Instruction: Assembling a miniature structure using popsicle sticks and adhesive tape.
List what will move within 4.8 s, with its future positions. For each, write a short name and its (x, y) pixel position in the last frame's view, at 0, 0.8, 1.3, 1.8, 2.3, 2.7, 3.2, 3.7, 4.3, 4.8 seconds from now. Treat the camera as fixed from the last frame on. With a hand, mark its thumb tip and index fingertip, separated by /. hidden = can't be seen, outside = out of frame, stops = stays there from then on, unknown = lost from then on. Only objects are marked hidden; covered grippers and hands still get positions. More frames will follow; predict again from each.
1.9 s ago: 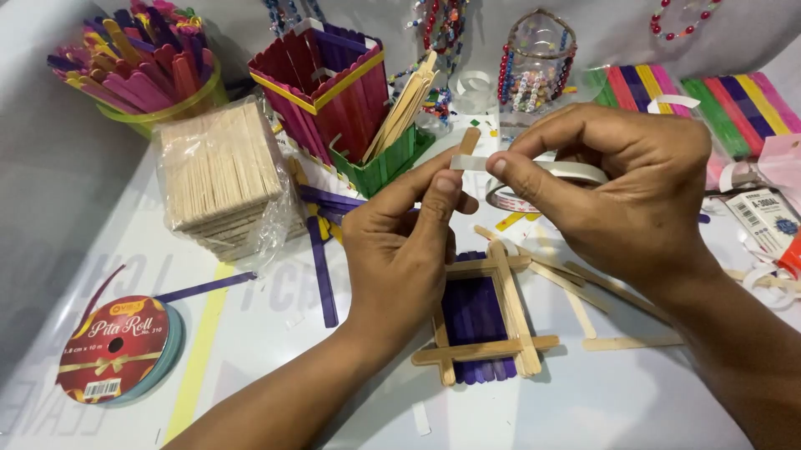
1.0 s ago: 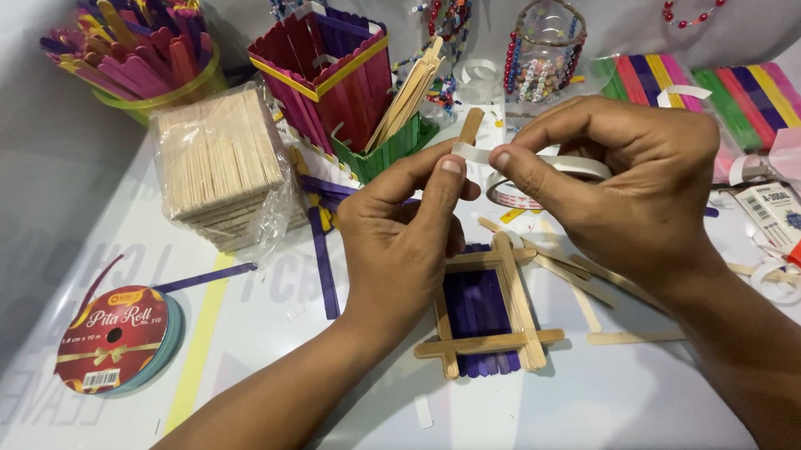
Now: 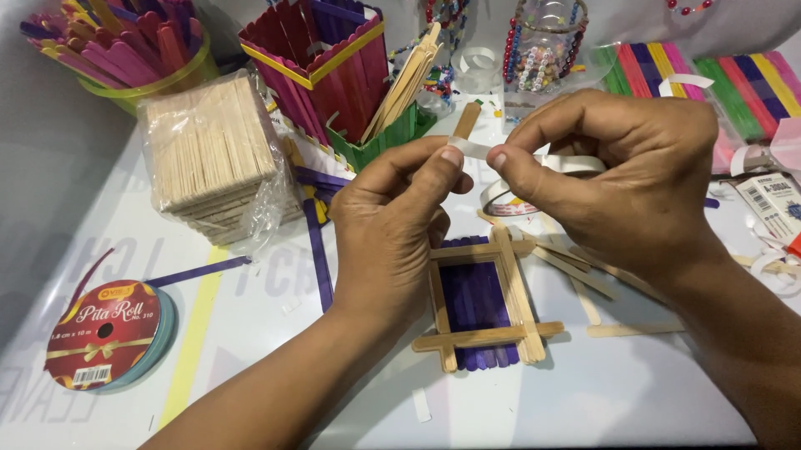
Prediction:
plain wooden popsicle stick with tape bands: (454, 145) (475, 183) (492, 184) (486, 163) (499, 135) (437, 97) (424, 121) (427, 131) (418, 152) (422, 153)
roll of white adhesive tape: (541, 186) (561, 202) (566, 188) (563, 196) (546, 181) (465, 180) (453, 189) (455, 194) (452, 205) (447, 203)
black-handled scissors: hidden hidden hidden hidden (595, 199) (595, 199) (593, 192) (604, 199) (643, 74) (623, 92)
left hand: (453, 152)/(461, 149) (473, 169)/(488, 177) (480, 180)/(498, 147) (482, 175)/(492, 140) (489, 155)/(494, 135) (443, 94)/(450, 97) (438, 126)/(438, 124) (435, 139)/(443, 140) (444, 169)/(446, 148) (440, 168)/(425, 139)
right hand: (485, 147)/(513, 152) (488, 166)/(542, 172) (504, 161)/(548, 163) (497, 150)/(533, 155) (524, 124)/(531, 124) (585, 117)/(573, 92) (650, 231)/(650, 208) (653, 218)/(621, 200) (679, 123)/(593, 150) unknown

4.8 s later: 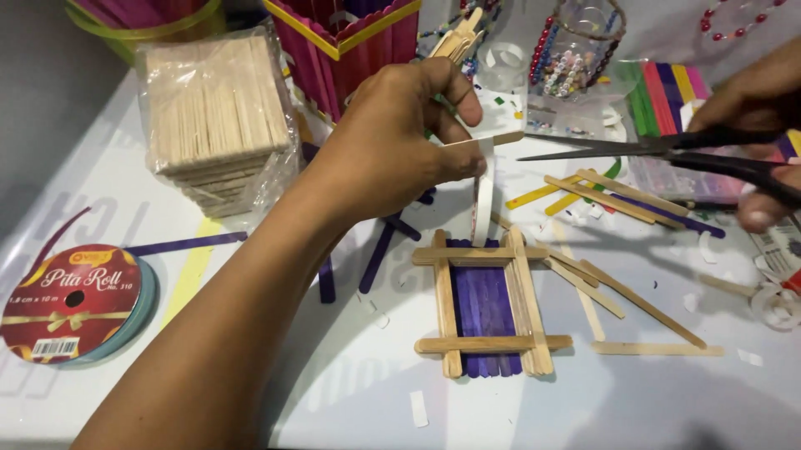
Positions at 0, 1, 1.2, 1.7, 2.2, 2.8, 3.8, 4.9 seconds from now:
plain wooden popsicle stick with tape bands: (463, 146) (467, 150) (466, 151) (468, 157) (479, 168) (466, 131) (483, 136) (513, 126)
roll of white adhesive tape: (482, 202) (488, 206) (489, 207) (492, 207) (498, 208) (494, 191) (507, 185) (592, 194)
black-handled scissors: (691, 109) (643, 125) (649, 130) (643, 137) (617, 162) (616, 188) hidden hidden
left hand: (479, 164)/(469, 131) (492, 182)/(473, 142) (495, 184)/(477, 143) (493, 196)/(481, 142) (500, 196)/(509, 138) (491, 154)/(490, 153) (519, 162)/(517, 161) (506, 120)/(504, 114)

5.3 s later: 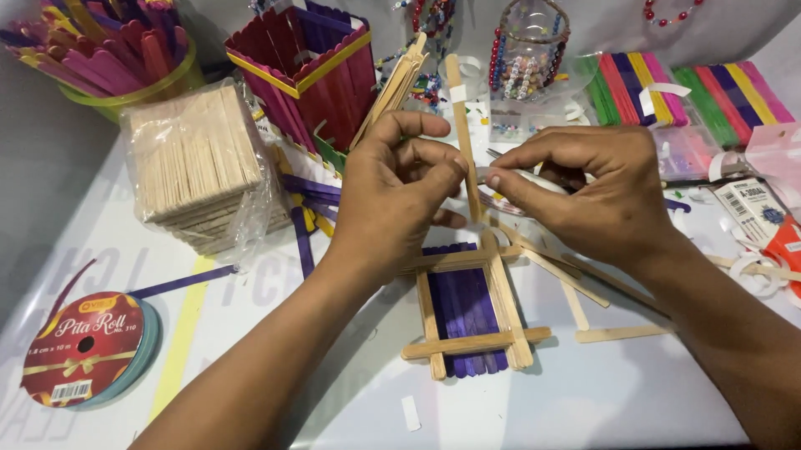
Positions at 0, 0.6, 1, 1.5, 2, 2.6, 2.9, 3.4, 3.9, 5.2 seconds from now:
plain wooden popsicle stick with tape bands: (464, 140) (452, 133) (478, 153) (482, 158) (482, 159) (477, 159) (484, 155) (509, 162) (542, 118) (412, 138)
roll of white adhesive tape: (523, 196) (535, 219) (539, 223) (539, 226) (538, 227) (535, 229) (534, 232) (561, 224) (576, 197) (490, 178)
black-handled scissors: hidden (534, 176) hidden hidden hidden hidden hidden hidden hidden (570, 188)
left hand: (459, 162)/(442, 132) (471, 172)/(486, 161) (487, 194)/(505, 170) (490, 204)/(510, 176) (484, 214)/(509, 181) (476, 211)/(503, 179) (490, 213)/(511, 177) (483, 233)/(526, 157) (510, 215)/(515, 178) (448, 166)/(439, 161)
right hand: (485, 172)/(494, 165) (500, 198)/(510, 192) (495, 210)/(508, 205) (492, 218)/(512, 214) (492, 218)/(511, 215) (490, 219)/(507, 214) (495, 221)/(513, 215) (502, 244)/(506, 220) (504, 187)/(531, 184) (610, 221)/(622, 218)

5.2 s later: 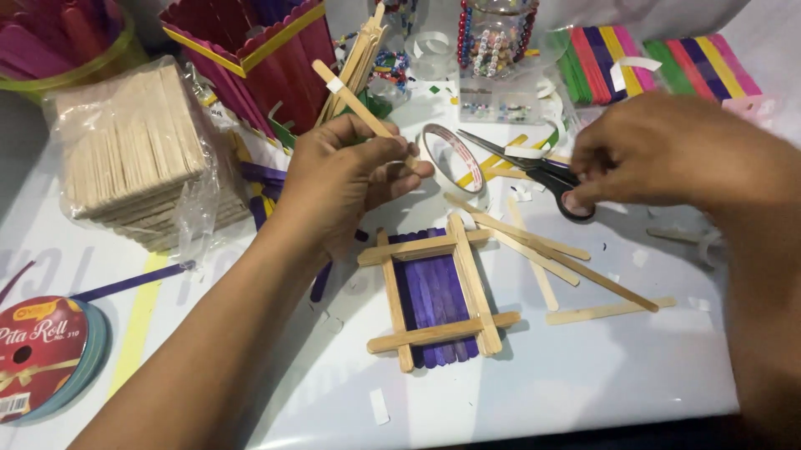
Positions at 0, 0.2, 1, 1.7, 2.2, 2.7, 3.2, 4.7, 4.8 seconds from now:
plain wooden popsicle stick with tape bands: (368, 117) (368, 115) (370, 122) (350, 123) (340, 123) (343, 128) (340, 124) (345, 145) (345, 142)
roll of white adhesive tape: (453, 159) (456, 161) (455, 167) (430, 157) (417, 131) (426, 133) (424, 135) (443, 171) (441, 170)
black-handled scissors: (538, 167) (540, 168) (577, 166) (522, 178) (529, 199) (510, 198) (511, 195) (501, 195) (509, 202)
left hand: (408, 148)/(398, 142) (411, 158)/(402, 128) (406, 163)/(423, 143) (380, 137)/(376, 174) (367, 131)/(403, 116) (366, 137)/(408, 117) (361, 131)/(405, 106) (368, 154)/(418, 107) (367, 149)/(420, 110)
right hand: (578, 200)/(591, 197) (580, 216)/(591, 185) (615, 184)/(590, 173) (570, 231)/(538, 222) (576, 266)/(553, 238) (566, 262)/(537, 232) (566, 260)/(537, 227) (559, 264)/(543, 225) (566, 270)/(541, 233)

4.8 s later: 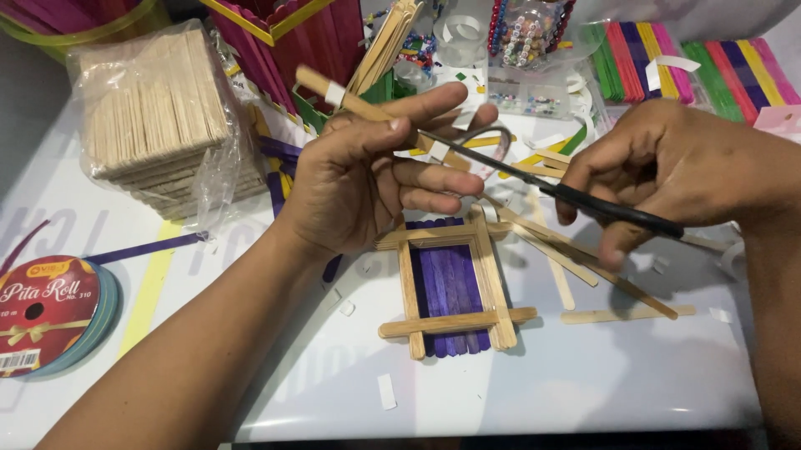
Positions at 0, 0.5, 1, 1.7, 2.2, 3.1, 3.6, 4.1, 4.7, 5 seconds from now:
plain wooden popsicle stick with tape bands: (383, 119) (390, 96) (407, 110) (409, 100) (518, 187) (497, 176) (498, 186) (492, 232) (506, 254) (498, 250)
roll of white adhesive tape: (481, 155) (456, 158) (481, 173) (533, 142) (516, 162) stops
black-handled scissors: (557, 191) (608, 179) (593, 210) stops
left hand: (408, 127)/(463, 91) (433, 110)/(455, 129) (446, 134)/(464, 147) (434, 101)/(462, 112) (526, 228)/(500, 270) (514, 188)/(521, 208) (513, 195)/(510, 228) (508, 220)/(487, 279) (513, 238)/(485, 296) (513, 236)/(486, 291)
right hand: (597, 270)/(572, 231) (637, 241)/(641, 196) (542, 164)/(525, 120) (528, 178)/(530, 149) (514, 171)/(521, 176) (521, 172)/(520, 172) (525, 175)/(514, 178) (518, 213)/(507, 202) (541, 249)/(520, 223) (527, 230)/(517, 219)

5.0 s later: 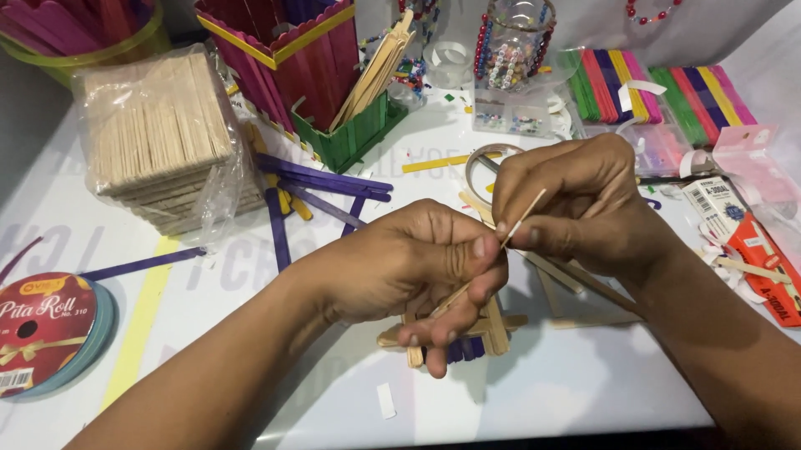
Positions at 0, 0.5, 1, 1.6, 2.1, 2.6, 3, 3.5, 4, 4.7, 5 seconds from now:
plain wooden popsicle stick with tape bands: (486, 260) (482, 204) (478, 193) (478, 193) (479, 184) (476, 256) (469, 278) (481, 247) (459, 271) (462, 287) (474, 297)
left hand: (498, 248)/(475, 298) (499, 217)/(505, 228) (486, 205)/(489, 215) (491, 208)/(494, 211) (494, 205)/(485, 191) (485, 202)/(493, 210) (488, 237)/(486, 238) (485, 241)/(480, 245) (475, 229)/(486, 229) (481, 257)/(480, 265) (492, 245)/(498, 255)
right hand: (511, 241)/(502, 232) (492, 186)/(489, 180) (478, 184)/(494, 175) (485, 182)/(499, 162) (542, 169)/(509, 149) (512, 181)/(514, 184) (497, 218)/(509, 217) (487, 211)/(496, 214) (512, 198)/(511, 202) (491, 223)/(508, 226) (507, 227)/(516, 229)

